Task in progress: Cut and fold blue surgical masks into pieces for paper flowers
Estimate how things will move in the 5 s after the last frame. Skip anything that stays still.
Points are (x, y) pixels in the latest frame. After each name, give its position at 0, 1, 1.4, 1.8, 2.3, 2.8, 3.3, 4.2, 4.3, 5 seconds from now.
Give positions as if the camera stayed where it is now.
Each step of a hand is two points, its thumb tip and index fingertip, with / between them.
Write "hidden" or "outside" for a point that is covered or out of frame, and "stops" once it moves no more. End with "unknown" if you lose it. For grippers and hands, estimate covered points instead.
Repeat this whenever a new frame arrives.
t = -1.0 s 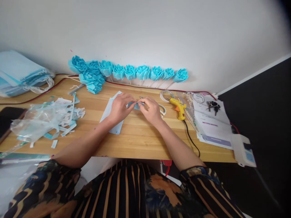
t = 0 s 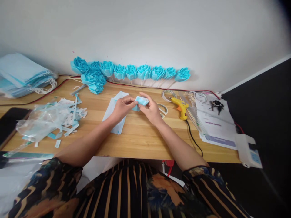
small blue mask piece: (141, 102) (138, 100) (141, 102) (142, 103) (142, 111) (145, 107) (145, 107) (144, 108) (141, 110) (141, 103)
left hand: (138, 102)/(138, 104) (136, 98)/(135, 101) (139, 101)/(139, 104) (140, 103)/(139, 104) (143, 108)/(141, 109) (142, 107)/(142, 110) (140, 106)/(142, 109) (140, 105)/(141, 106) (140, 104)/(142, 103) (138, 102)/(136, 104)
right hand: (138, 105)/(139, 93) (144, 98)/(141, 93) (143, 99)/(148, 106) (147, 97)/(151, 106) (141, 102)/(141, 103) (148, 97)/(147, 101) (148, 97)/(147, 100) (147, 98)/(146, 101) (144, 99)/(144, 103) (139, 105)/(140, 95)

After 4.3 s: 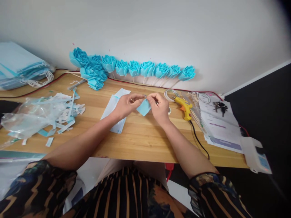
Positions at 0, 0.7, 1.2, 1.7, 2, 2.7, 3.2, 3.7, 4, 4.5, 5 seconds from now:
small blue mask piece: (144, 108) (144, 100) (139, 97) (142, 108) (146, 104) (143, 110) (143, 100) (139, 97) stops
left hand: (143, 101)/(145, 101) (141, 99)/(138, 101) (137, 94)/(135, 97) (144, 102)/(141, 105) (143, 104)/(143, 106) (144, 104)/(143, 105) (140, 100)/(136, 103) (139, 95)/(136, 97) (140, 96)/(138, 96) stops
right hand: (148, 96)/(148, 100) (142, 102)/(143, 92) (141, 103)/(142, 93) (143, 100)/(142, 98) (149, 95)/(149, 98) (144, 99)/(143, 102) (141, 102)/(143, 92) (143, 100)/(142, 97) (144, 98)/(144, 101) (148, 94)/(146, 96) (140, 100)/(143, 103)

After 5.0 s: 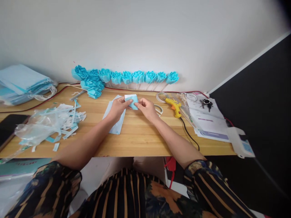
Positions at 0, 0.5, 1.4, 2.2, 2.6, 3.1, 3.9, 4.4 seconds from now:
small blue mask piece: (132, 101) (132, 102) (126, 96) (121, 93) (120, 93) (120, 94) (126, 97) (127, 98)
white-handled scissors: (157, 109) (157, 109) (157, 109) (145, 102) (144, 106) (138, 111) stops
left hand: (135, 100)/(134, 100) (135, 100)/(133, 101) (129, 95)/(127, 95) (121, 93)/(121, 93) (121, 92)/(121, 92) (120, 92)/(121, 93) (129, 95)/(128, 98) (130, 95)/(129, 98)
right hand: (135, 103)/(137, 105) (135, 103)/(136, 103) (152, 98)/(151, 100) (142, 105)/(141, 97) (150, 102)/(137, 106) (141, 109)/(132, 114) stops

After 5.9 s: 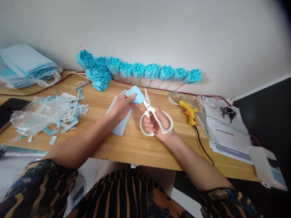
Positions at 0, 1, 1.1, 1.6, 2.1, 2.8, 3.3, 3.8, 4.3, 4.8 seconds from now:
left hand: (139, 92)/(137, 95) (138, 92)/(136, 94) (138, 92)/(136, 94) (140, 94)/(138, 93) (140, 94)/(136, 94) (140, 95)/(136, 95) (143, 101)/(141, 101) (143, 100)/(142, 100) (143, 100)/(142, 100) (142, 95)/(141, 98)

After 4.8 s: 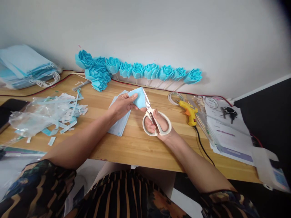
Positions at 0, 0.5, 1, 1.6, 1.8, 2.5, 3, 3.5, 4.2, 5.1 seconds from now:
small blue mask piece: (138, 97) (137, 98) (136, 100) (137, 101) (140, 105) (140, 104) (139, 104) (137, 102) (137, 103) (148, 106)
white-handled scissors: (151, 113) (150, 113) (149, 114) (150, 113) (151, 113) (151, 112) (151, 113) (156, 111) (180, 121) (184, 124)
left hand: (140, 95)/(140, 99) (140, 94)/(139, 98) (142, 98)/(139, 100) (142, 99)/(139, 100) (146, 105)/(143, 105) (145, 103)/(142, 105) (145, 103)/(142, 104) (143, 100)/(139, 101) (144, 102)/(137, 104) (148, 106)/(142, 109)
right hand: (155, 109)/(141, 111) (156, 108)/(144, 115) (155, 109)/(141, 114) (156, 109)/(142, 115) (156, 107)/(140, 114) (158, 107)/(144, 113) (158, 108)/(147, 118) (159, 109)/(145, 104) (183, 125)/(180, 119) (153, 101)/(152, 102)

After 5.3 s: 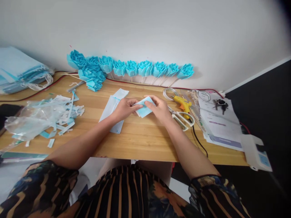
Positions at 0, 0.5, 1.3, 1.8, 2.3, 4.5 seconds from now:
small blue mask piece: (144, 107) (146, 105) (143, 104) (143, 101) (147, 99) (143, 109)
white mask layer piece: hidden hidden hidden (140, 110) (138, 103) (120, 93)
left hand: (144, 106)/(140, 110) (145, 105)/(142, 107) (141, 101)/(138, 103) (143, 101)/(137, 104) (141, 100)/(134, 105) unknown
right hand: (145, 101)/(145, 101) (143, 103)/(145, 99) (144, 104)/(143, 97) (147, 101)/(147, 94) (151, 99)/(151, 101) (141, 103)/(137, 97)

